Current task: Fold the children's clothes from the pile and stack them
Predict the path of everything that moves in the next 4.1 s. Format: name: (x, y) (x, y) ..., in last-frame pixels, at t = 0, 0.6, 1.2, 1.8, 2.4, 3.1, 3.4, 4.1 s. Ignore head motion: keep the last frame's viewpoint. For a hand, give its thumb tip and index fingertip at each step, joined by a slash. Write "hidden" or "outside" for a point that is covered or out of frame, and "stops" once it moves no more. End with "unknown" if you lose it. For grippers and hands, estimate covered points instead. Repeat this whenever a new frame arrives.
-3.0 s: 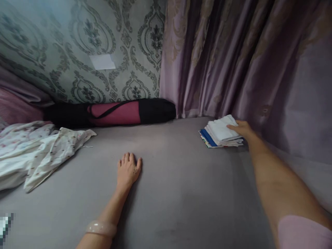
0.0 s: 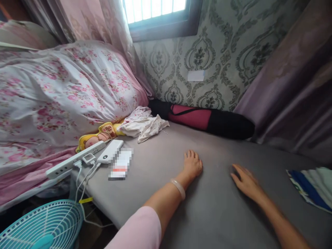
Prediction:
white printed baby garment with ties: (152, 128) (152, 128) (152, 128) (156, 125) (174, 142) (207, 158) (218, 159) (217, 175)
left hand: (202, 160)/(197, 153) (170, 144)/(171, 145) (147, 135)/(145, 132) (153, 132)/(153, 133) (196, 148)/(197, 150) (201, 163)/(205, 159) (204, 162)/(205, 162) (204, 152)/(203, 151)
right hand: (233, 173)/(229, 165) (202, 166)/(199, 160) (202, 166)/(200, 160) (203, 166)/(200, 161) (205, 166)/(203, 156) (227, 158)/(228, 163) (246, 156)/(248, 160) (247, 187)/(251, 186)

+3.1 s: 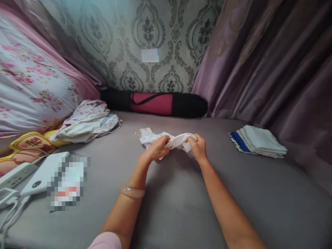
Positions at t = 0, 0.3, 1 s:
white printed baby garment with ties: (172, 142) (181, 140) (182, 155)
left hand: (167, 149)/(170, 144) (170, 146)/(171, 147) (167, 138)/(166, 137)
right hand: (188, 138)/(189, 141) (201, 132)/(202, 134) (204, 157)/(207, 155)

